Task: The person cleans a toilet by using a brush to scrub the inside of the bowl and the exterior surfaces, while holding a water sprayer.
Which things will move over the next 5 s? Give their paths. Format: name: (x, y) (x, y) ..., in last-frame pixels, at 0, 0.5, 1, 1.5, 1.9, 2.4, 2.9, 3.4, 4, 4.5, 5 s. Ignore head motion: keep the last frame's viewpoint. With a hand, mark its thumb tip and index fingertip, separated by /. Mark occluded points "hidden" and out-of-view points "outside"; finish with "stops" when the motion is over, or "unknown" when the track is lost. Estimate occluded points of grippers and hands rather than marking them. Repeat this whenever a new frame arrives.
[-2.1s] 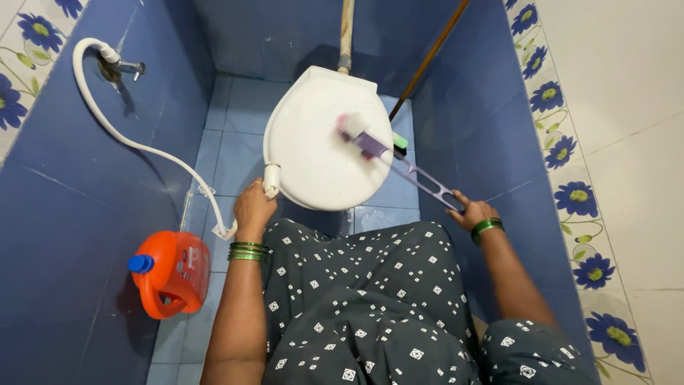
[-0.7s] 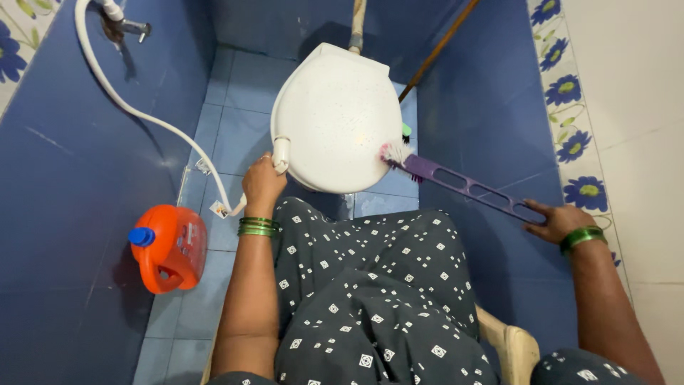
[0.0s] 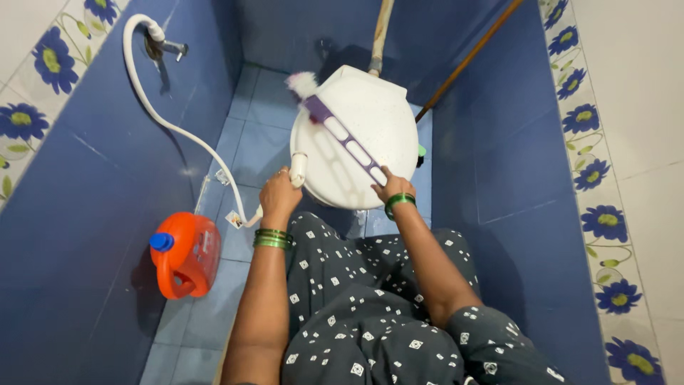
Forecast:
purple long-handled toilet brush: (341, 135) (394, 160) (352, 135) (342, 178) (394, 152) (339, 173) (405, 137) (341, 148) (430, 176) (352, 163) (422, 141)
left hand: (298, 181)/(289, 176) (301, 179)/(292, 174) (299, 184)/(293, 176) (309, 181)/(296, 175) (311, 183)/(300, 175) (310, 184)/(299, 174) (309, 186)/(301, 178) (306, 185)/(299, 176) (306, 188)/(298, 175) stops
right hand: (374, 187)/(384, 167) (395, 220)/(414, 206) (373, 195)/(388, 178) (367, 245)/(382, 218) (387, 216)/(407, 195) (369, 241)/(380, 212) (387, 193)/(409, 177) (377, 211)/(378, 181) (473, 238)/(475, 210) (403, 212)/(405, 188) (434, 207)/(449, 182)

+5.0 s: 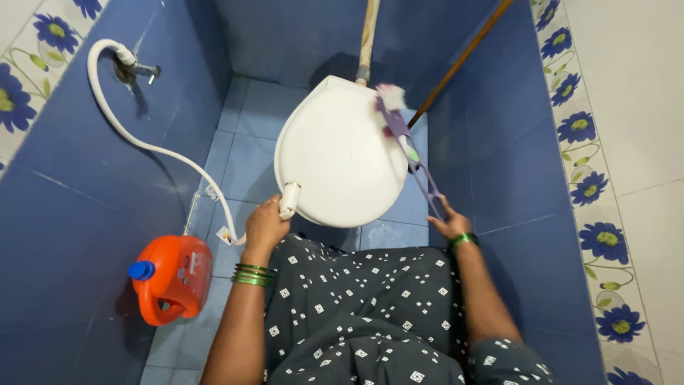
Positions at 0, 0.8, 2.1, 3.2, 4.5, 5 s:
purple long-handled toilet brush: (411, 154) (402, 165) (380, 154) (334, 178) (409, 209) (433, 218)
right hand: (427, 221)/(440, 194) (434, 233)/(441, 207) (408, 216)/(415, 202) (392, 209)/(389, 193) (455, 259)/(459, 237) (485, 270)/(486, 249)

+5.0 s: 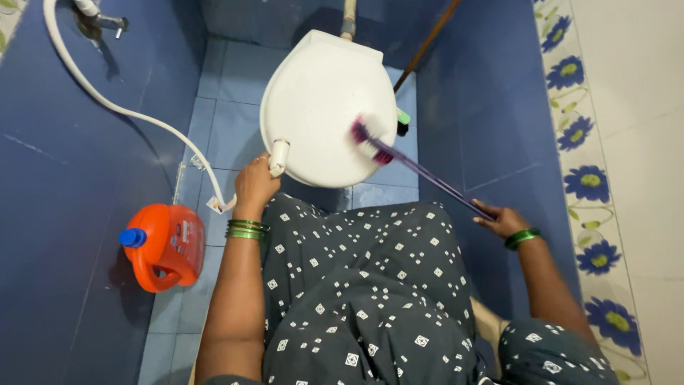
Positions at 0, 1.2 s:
purple long-handled toilet brush: (422, 172) (372, 124)
right hand: (473, 219)/(475, 200) (370, 185)/(388, 176)

